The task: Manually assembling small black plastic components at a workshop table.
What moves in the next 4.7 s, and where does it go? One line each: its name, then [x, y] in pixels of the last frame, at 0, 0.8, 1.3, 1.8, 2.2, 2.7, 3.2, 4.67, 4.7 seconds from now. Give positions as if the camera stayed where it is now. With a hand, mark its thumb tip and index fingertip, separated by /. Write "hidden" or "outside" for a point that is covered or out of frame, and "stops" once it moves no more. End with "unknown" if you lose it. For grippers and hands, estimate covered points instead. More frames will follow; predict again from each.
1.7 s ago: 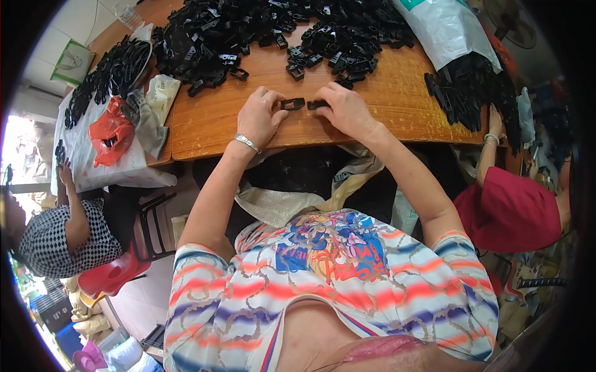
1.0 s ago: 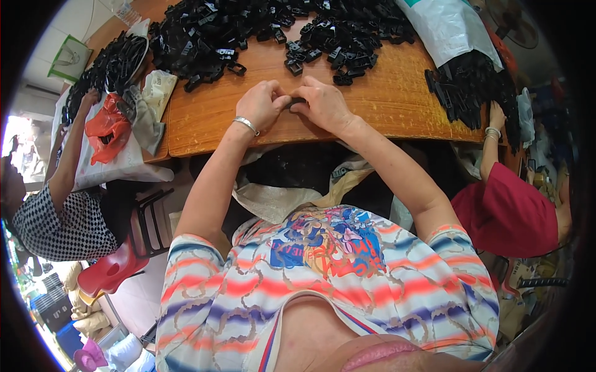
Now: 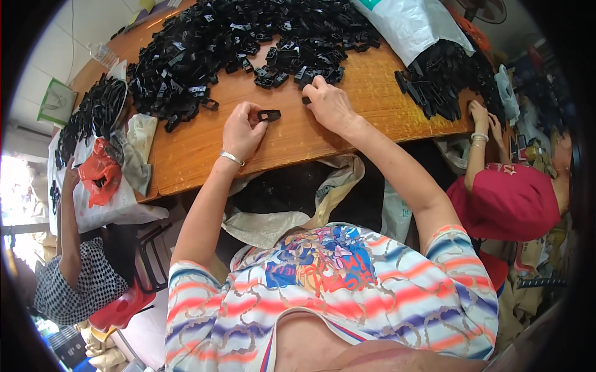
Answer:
black plastic clip insert: [307, 100] [281, 115] [271, 120] hidden hidden hidden hidden hidden hidden
black plastic clip frame: [210, 104] [210, 104] [210, 104] [214, 107] [245, 112] [255, 122] [254, 122] hidden hidden
black plastic clip insert: hidden hidden hidden hidden [276, 88] [259, 107] [262, 118] hidden hidden
left hand: [264, 122]/[259, 110] [262, 127]/[256, 116] [262, 119]/[257, 119] [221, 110]/[217, 99] [245, 117]/[242, 108] [256, 127]/[249, 117] [252, 115]/[245, 120] [262, 115]/[257, 103] [262, 116]/[258, 104]
right hand: [308, 102]/[307, 93] [286, 118]/[285, 106] [272, 124]/[270, 114] [291, 192]/[284, 179] [272, 93]/[275, 88] [264, 111]/[265, 101] [265, 123]/[265, 114] [284, 103]/[282, 96] [284, 104]/[285, 97]

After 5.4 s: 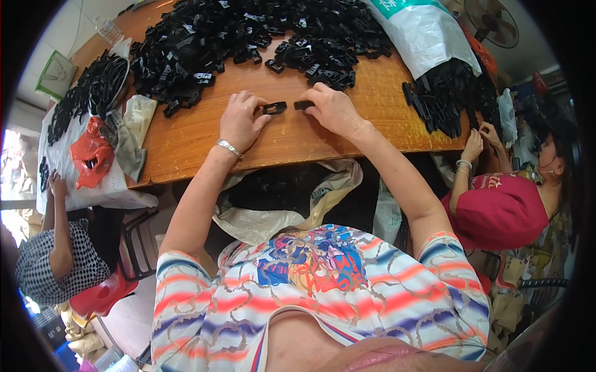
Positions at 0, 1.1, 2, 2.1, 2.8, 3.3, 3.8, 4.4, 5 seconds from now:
black plastic clip frame: [274, 109] [282, 172] hidden hidden hidden hidden hidden hidden hidden
black plastic clip frame: hidden hidden [266, 94] [264, 103] [262, 106] [270, 114] hidden hidden hidden
black plastic clip insert: hidden hidden [316, 100] [315, 108] [275, 104] [278, 112] hidden hidden hidden
black plastic clip frame: hidden hidden hidden hidden hidden hidden [310, 80] [312, 89] [285, 102]
black plastic clip frame: hidden hidden hidden hidden hidden hidden hidden [337, 97] [327, 115]
left hand: [265, 115]/[261, 104] [268, 98]/[264, 90] [268, 99]/[266, 87] [261, 109]/[261, 96] [264, 114]/[262, 101] [267, 109]/[259, 108] [315, 82]/[308, 77] [306, 92]/[304, 86] [279, 109]/[275, 99]
right hand: [308, 107]/[302, 97] [293, 178]/[291, 164] [313, 105]/[317, 94] [325, 101]/[321, 91] [274, 108]/[274, 98] [275, 118]/[277, 108] [309, 129]/[311, 122] [338, 94]/[337, 92] [317, 83]/[315, 74]

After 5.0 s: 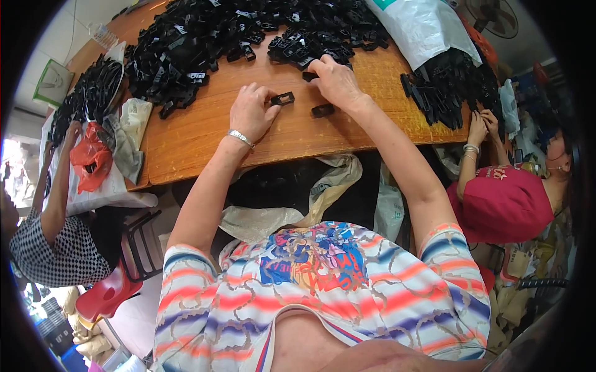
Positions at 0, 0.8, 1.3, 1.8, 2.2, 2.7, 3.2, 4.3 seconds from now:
black plastic clip frame: [322, 111] [322, 111] [322, 111] [338, 113] [305, 114] [294, 113] stops
black plastic clip insert: [310, 75] [284, 98] [287, 99] hidden hidden hidden hidden hidden
black plastic clip insert: hidden hidden hidden [341, 84] [341, 84] [334, 87] [338, 103] [302, 110]
left hand: [276, 105]/[271, 95] [275, 106]/[273, 97] [276, 98]/[270, 96] [277, 158]/[273, 151] [302, 119]/[300, 105] [292, 121]/[287, 108] [288, 121]/[286, 108] [293, 112]/[285, 111]
right hand: [314, 78]/[311, 69] [285, 100]/[284, 92] [284, 107]/[292, 99] [345, 108]/[340, 96] [313, 119]/[315, 107] [336, 88]/[335, 81] [344, 101]/[336, 92] [300, 119]/[309, 109]

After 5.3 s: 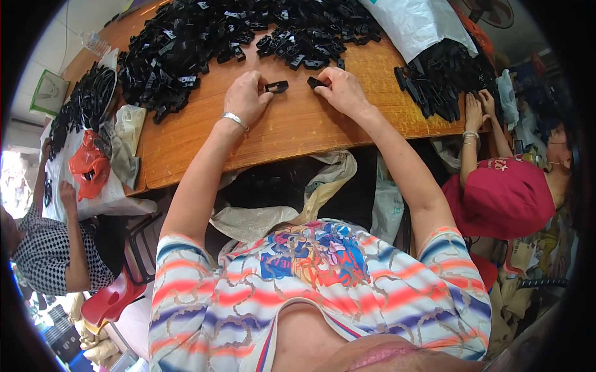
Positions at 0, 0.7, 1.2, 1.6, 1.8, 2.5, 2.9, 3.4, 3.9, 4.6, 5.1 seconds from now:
black plastic clip frame: [277, 87] [277, 98] [272, 100] [277, 106] [281, 117] hidden hidden hidden hidden hidden hidden
black plastic clip insert: [316, 84] [307, 90] [281, 99] [282, 101] [288, 114] hidden hidden hidden hidden hidden hidden
black plastic clip frame: hidden hidden hidden hidden hidden [284, 66] [271, 90] [266, 95] [269, 100] hidden hidden
black plastic clip insert: hidden hidden hidden hidden hidden [311, 71] [312, 85] [276, 92] [275, 96] hidden hidden
black plastic clip frame: hidden hidden hidden hidden hidden hidden hidden hidden hidden [240, 61] [267, 83]
left hand: [268, 92]/[261, 85] [269, 105]/[265, 97] [270, 105]/[264, 97] [273, 103]/[264, 103] [274, 114]/[269, 110] [287, 66]/[282, 63] [267, 90]/[259, 84] [265, 103]/[263, 92] [266, 96]/[262, 93] [241, 65]/[239, 59] [261, 91]/[256, 84]
right hand: [317, 88]/[321, 77] [315, 90]/[308, 83] [286, 99]/[283, 94] [286, 105]/[283, 97] [285, 123]/[288, 112] [310, 75]/[314, 66] [312, 92]/[319, 82] [277, 95]/[273, 86] [275, 101]/[272, 91] [291, 141]/[289, 132] [302, 80]/[296, 74]

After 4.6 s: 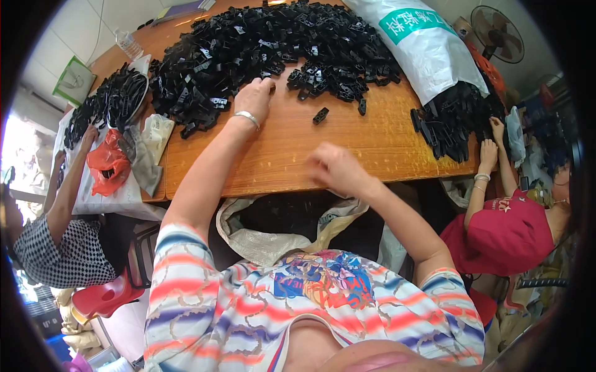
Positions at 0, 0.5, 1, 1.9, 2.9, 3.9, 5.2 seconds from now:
black plastic clip insert: [320, 115] [320, 116] [306, 126] [303, 132] hidden hidden hidden
black plastic clip frame: [271, 88] [294, 114] [293, 128] [295, 135] hidden hidden hidden
black plastic clip frame: hidden [284, 96] [284, 96] [284, 96] [287, 105] [292, 123] [297, 126]
black plastic clip insert: hidden hidden hidden hidden [325, 76] [321, 118] [302, 127]
left hand: [272, 93]/[271, 86] [288, 120]/[284, 113] [291, 134]/[289, 124] [292, 131]/[287, 128] [284, 112]/[282, 104] [281, 119]/[293, 110] [293, 119]/[286, 121]
right hand: [311, 171]/[311, 162] [326, 114]/[322, 108] [304, 129]/[304, 120] [300, 136]/[301, 129] [329, 84]/[327, 84] [321, 123]/[325, 114] [300, 125]/[305, 119]

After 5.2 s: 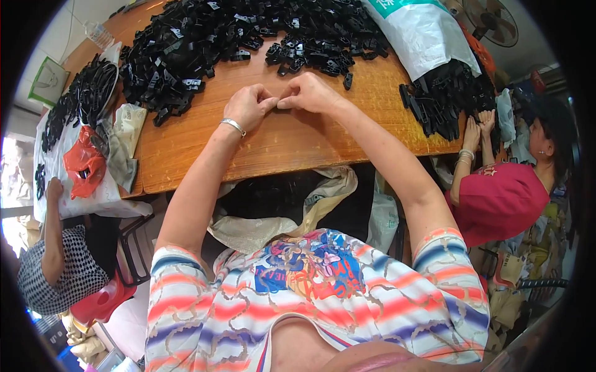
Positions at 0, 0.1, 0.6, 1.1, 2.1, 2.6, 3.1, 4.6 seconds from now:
black plastic clip frame: [277, 106] [279, 107] [274, 172] hidden hidden hidden hidden hidden
black plastic clip insert: [283, 105] [284, 104] [278, 166] hidden hidden hidden hidden hidden
black plastic clip frame: hidden hidden hidden [270, 77] [269, 103] [271, 154] hidden hidden
black plastic clip insert: hidden hidden hidden [293, 74] [274, 101] [276, 153] hidden hidden
black plastic clip frame: hidden hidden hidden hidden hidden hidden [244, 55] [268, 104]
black plastic clip insert: hidden hidden hidden hidden hidden hidden [277, 52] [304, 106]
left hand: [273, 98]/[265, 100] [276, 102]/[267, 103] [282, 88]/[272, 75] [264, 82]/[257, 75] [267, 93]/[262, 94] [268, 129]/[263, 125] [240, 60]/[237, 51] [262, 110]/[260, 99]
right hand: [280, 104]/[285, 97] [283, 102]/[291, 95] [293, 155]/[296, 146] [300, 75]/[297, 68] [271, 101]/[275, 96] [282, 155]/[289, 147] [276, 56]/[283, 47] [288, 110]/[300, 101]

